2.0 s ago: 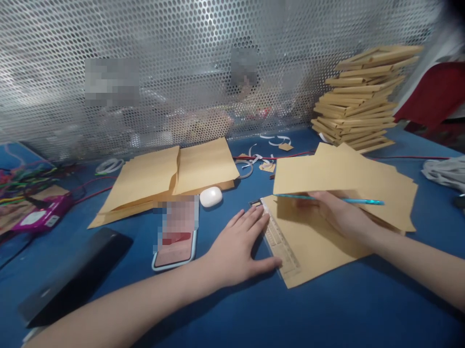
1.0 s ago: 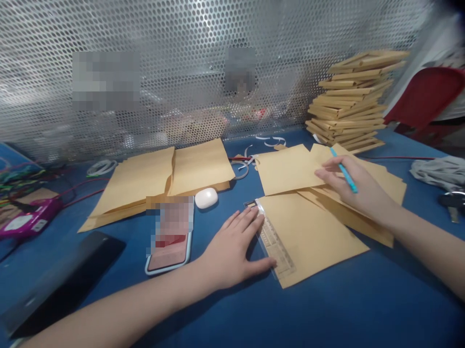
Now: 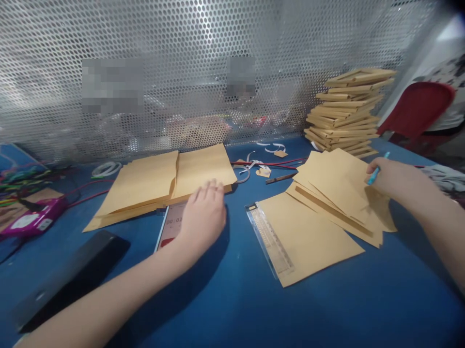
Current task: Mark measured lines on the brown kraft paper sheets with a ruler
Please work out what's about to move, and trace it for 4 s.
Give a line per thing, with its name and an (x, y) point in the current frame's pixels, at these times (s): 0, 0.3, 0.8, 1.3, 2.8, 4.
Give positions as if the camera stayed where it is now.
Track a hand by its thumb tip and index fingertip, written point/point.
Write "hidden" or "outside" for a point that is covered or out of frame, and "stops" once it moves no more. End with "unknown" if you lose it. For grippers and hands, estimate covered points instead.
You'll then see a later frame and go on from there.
turquoise pencil: (376, 172) (361, 167) (316, 262) hidden (307, 213) (303, 220)
white earbud case: (216, 200) (221, 199) (290, 269) hidden (353, 182) (353, 182)
left hand: (223, 202)/(222, 186) (221, 205)/(217, 203) (290, 290)/(291, 265) (271, 261)/(269, 222) (276, 261)/(268, 219) (275, 259)/(269, 219)
right hand: (370, 178)/(371, 175) (344, 176)/(348, 171) (283, 280)/(294, 268) unknown

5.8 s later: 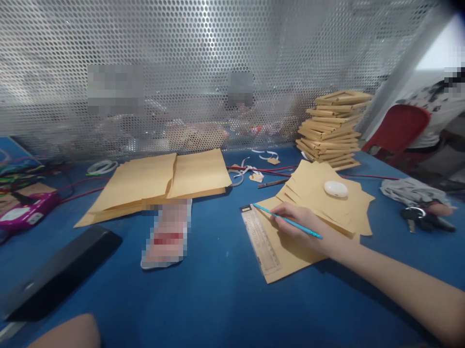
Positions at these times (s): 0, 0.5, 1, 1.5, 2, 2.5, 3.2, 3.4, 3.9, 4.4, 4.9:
turquoise pencil: (288, 221) (286, 221) (293, 216) (290, 219) (289, 219) (289, 219) (289, 219) (289, 219) (290, 219) (314, 220) (310, 213)
clear plastic ruler: (261, 241) (261, 241) (261, 241) (263, 238) (262, 238) (262, 238) (264, 238) (264, 238) (264, 238) (263, 239) (267, 254)
right hand: (276, 219)/(271, 221) (277, 220)/(272, 221) (280, 213)/(272, 209) (279, 217)/(271, 214) (278, 217)/(270, 215) (278, 216)/(270, 215) (278, 218)/(269, 216) (278, 217)/(269, 215) (278, 219)/(269, 216) (299, 225)/(293, 231) (287, 217)/(289, 220)

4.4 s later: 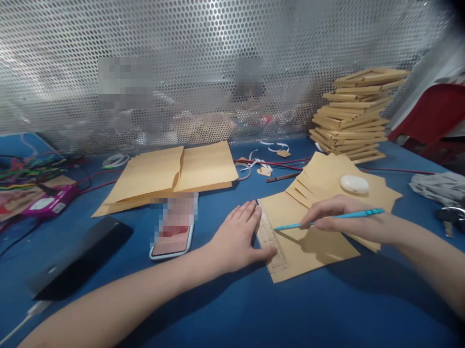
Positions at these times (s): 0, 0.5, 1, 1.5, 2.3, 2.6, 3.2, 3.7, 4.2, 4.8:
turquoise pencil: (329, 219) (325, 211) (323, 212) (322, 213) (324, 217) (325, 216) (325, 216) (333, 226) (324, 219) (318, 209)
clear plastic ruler: (270, 237) (275, 254) (281, 266) (280, 267) (282, 267) (282, 267) (282, 267) (281, 267) (278, 273) (270, 310)
left hand: (278, 251)/(262, 207) (282, 275)/(265, 220) (292, 294)/(271, 231) stops
right hand: (311, 224)/(304, 230) (297, 215)/(299, 218) (295, 215)/(295, 216) (294, 217)/(294, 218) (295, 220)/(296, 221) (294, 219)/(295, 221) (294, 219)/(295, 222) (307, 241)/(311, 244) (307, 225)/(301, 228) (290, 200)/(283, 202)

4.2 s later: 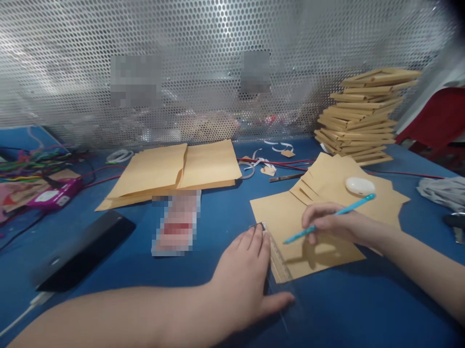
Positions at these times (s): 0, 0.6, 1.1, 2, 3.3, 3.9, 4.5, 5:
turquoise pencil: (330, 219) (324, 210) (283, 197) (317, 190) (355, 243) (292, 229) (283, 223) (283, 224)
clear plastic ruler: (281, 273) (276, 307) (285, 294) (295, 325) (288, 255) (277, 245) (273, 247) (272, 247)
brown kraft paper sheet: (304, 234) (304, 234) (303, 233) (259, 197) (294, 284) stops
left hand: (295, 300)/(268, 235) (251, 292)/(256, 264) (251, 294)/(258, 252) (268, 336)/(281, 338) (280, 307)/(283, 274) (273, 285)/(275, 262) (273, 290)/(273, 260) (272, 288)/(272, 257)
right hand: (312, 225)/(306, 228) (295, 199)/(288, 202) (282, 204)/(274, 196) (287, 178)/(300, 181) (310, 238)/(313, 236) (255, 209)/(248, 212) (251, 209)/(261, 226) (249, 209)/(258, 227)

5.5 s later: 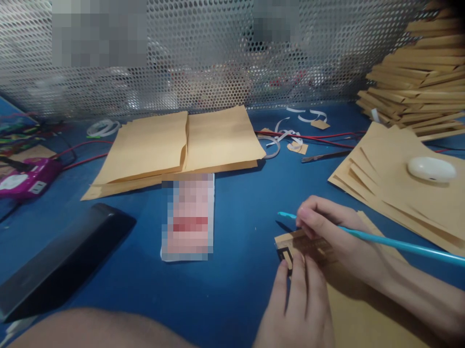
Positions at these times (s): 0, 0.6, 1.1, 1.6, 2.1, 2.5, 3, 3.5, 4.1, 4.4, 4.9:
turquoise pencil: (373, 239) (375, 238) (387, 240) (380, 210) (379, 210) (381, 210) (394, 205) (374, 200) (373, 200) (383, 199) (380, 198)
clear plastic ruler: (321, 251) (322, 252) (286, 257) (356, 232) (357, 233) (358, 234) (320, 252) (285, 256) (285, 257) (315, 251) (314, 251)
left hand: (329, 308)/(319, 266) (325, 310)/(320, 267) (336, 311)/(318, 264) (315, 304)/(317, 272) (322, 305)/(318, 269) (318, 306)/(318, 270) (325, 309)/(322, 272) (329, 311)/(321, 271) (334, 312)/(321, 270) (330, 314)/(321, 271) (322, 311)/(322, 272)
right hand: (297, 206)/(311, 231) (296, 206)/(313, 233) (279, 221)/(305, 232) (282, 226)/(306, 236) (283, 227)/(306, 237) (283, 226)/(305, 236) (290, 216)/(317, 227) (288, 223)/(312, 231) (288, 223)/(311, 231) (293, 219)/(319, 227) (294, 220)/(318, 229)

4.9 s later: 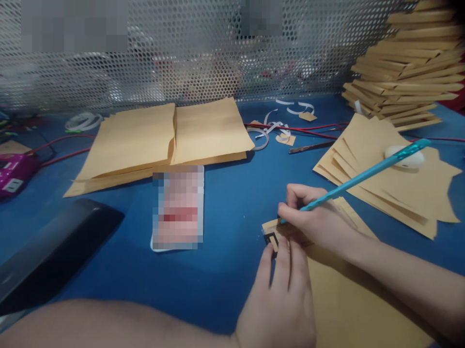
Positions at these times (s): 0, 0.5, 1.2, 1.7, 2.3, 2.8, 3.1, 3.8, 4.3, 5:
turquoise pencil: (354, 182) (352, 183) (363, 178) (353, 176) (351, 175) (348, 175) (393, 199) (368, 255) (418, 254) (341, 219)
clear plastic ruler: (298, 235) (299, 235) (304, 235) (305, 235) (304, 235) (304, 235) (313, 240) (338, 267) (348, 271) (314, 232)
brown kraft paper sheet: (341, 284) (341, 284) (341, 284) (341, 284) (341, 284) (341, 284) (341, 284) (350, 284) (358, 286) (325, 230)
left hand: (303, 286)/(304, 253) (308, 287)/(304, 251) (312, 288)/(304, 253) (306, 287)/(304, 253) (304, 288)/(305, 253) (304, 290)/(304, 253) (351, 327)/(309, 258) (335, 345)/(347, 306) outside/(340, 302) (335, 322)/(312, 250)
right hand: (279, 207)/(300, 214) (278, 208)/(298, 213) (280, 196)/(307, 210) (279, 195)/(307, 208) (279, 196)/(306, 209) (279, 197)/(304, 209) (286, 184)/(287, 202) (288, 204)/(303, 216) (313, 220)/(317, 222) (297, 183)/(294, 185)

